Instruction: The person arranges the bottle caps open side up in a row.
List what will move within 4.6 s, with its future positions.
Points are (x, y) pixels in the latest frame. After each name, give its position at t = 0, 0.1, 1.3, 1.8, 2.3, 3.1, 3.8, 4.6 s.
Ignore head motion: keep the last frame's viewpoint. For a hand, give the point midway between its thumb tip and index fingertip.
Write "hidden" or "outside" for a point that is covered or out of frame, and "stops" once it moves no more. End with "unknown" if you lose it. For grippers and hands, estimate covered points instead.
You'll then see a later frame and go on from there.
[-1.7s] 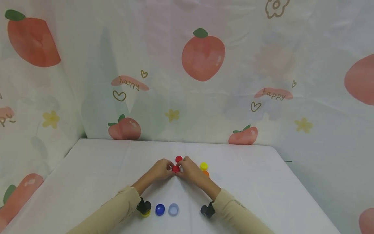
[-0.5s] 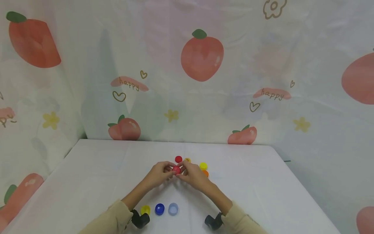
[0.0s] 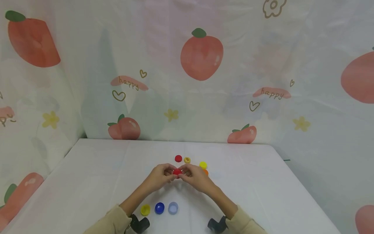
red bottle cap: (177, 172) (178, 173) (185, 191) (186, 200) (186, 204) stops
left hand: (184, 173) (184, 174) (191, 190) (191, 195) (191, 199) (190, 197) (185, 179) (183, 161)
right hand: (185, 173) (186, 174) (192, 192) (193, 200) (193, 204) (193, 206) (195, 181) (191, 161)

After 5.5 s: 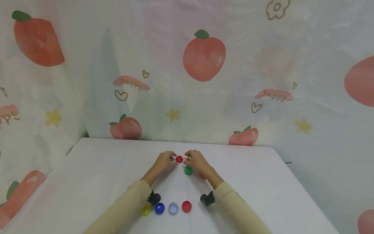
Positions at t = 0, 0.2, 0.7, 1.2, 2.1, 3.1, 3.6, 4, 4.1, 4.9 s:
red bottle cap: (179, 159) (179, 159) (179, 159) (179, 159) (180, 157) (184, 169) (185, 169) (186, 172) (187, 173) (194, 182)
left hand: (184, 160) (184, 159) (183, 159) (184, 160) (185, 159) (190, 168) (191, 170) (193, 172) (193, 173) (198, 182)
right hand: (191, 158) (190, 159) (188, 159) (187, 160) (188, 159) (193, 170) (193, 170) (195, 173) (196, 174) (199, 183)

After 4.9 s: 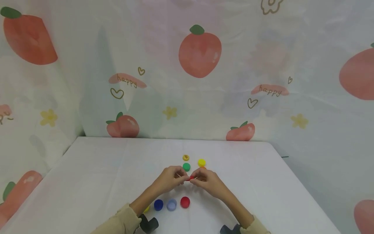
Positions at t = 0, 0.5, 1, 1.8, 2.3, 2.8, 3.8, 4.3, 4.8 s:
red bottle cap: (192, 177) (192, 176) (193, 183) (196, 191) (197, 197) (196, 200) stops
left hand: (195, 177) (197, 175) (198, 182) (199, 188) (200, 189) (199, 187) (192, 174) (190, 165) (189, 163)
right hand: (197, 179) (199, 176) (199, 183) (201, 191) (202, 198) (202, 201) (201, 178) (197, 166) (195, 166)

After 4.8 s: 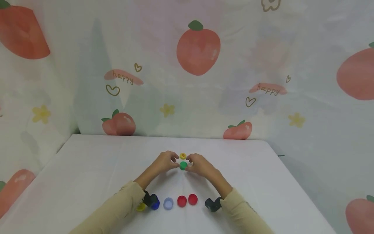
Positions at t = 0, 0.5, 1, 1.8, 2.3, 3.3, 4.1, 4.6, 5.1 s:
green bottle cap: (183, 166) (184, 165) (184, 164) (184, 161) (186, 163) (192, 171) (198, 181) (202, 191) (203, 196)
left hand: (186, 162) (188, 166) (188, 164) (190, 161) (193, 163) (198, 170) (203, 178) (205, 186) (207, 190)
right hand: (192, 165) (191, 166) (191, 166) (190, 163) (194, 164) (199, 172) (205, 182) (210, 192) (210, 196)

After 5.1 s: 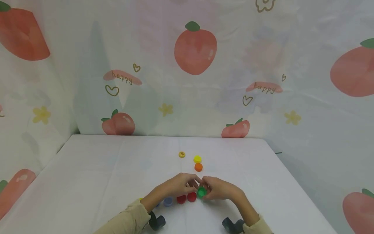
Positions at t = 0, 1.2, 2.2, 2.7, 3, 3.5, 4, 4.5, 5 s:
left hand: (205, 187) (204, 181) (205, 168) (203, 169) (203, 168) (203, 168) (203, 166) (203, 164) (206, 168)
right hand: (208, 193) (206, 175) (209, 168) (207, 169) (206, 168) (205, 169) (205, 169) (206, 168) (208, 169)

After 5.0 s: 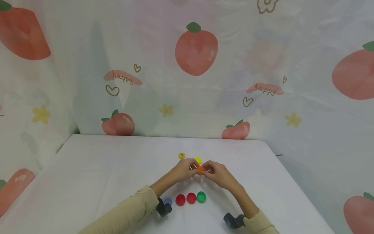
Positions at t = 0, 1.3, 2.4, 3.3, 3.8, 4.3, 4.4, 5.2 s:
orange bottle cap: (200, 170) (212, 187) (211, 195) stops
left hand: (206, 170) (215, 184) (213, 187) (192, 160) (185, 152) (186, 153) stops
right hand: (208, 171) (218, 186) (216, 194) (203, 159) (194, 153) (191, 154) stops

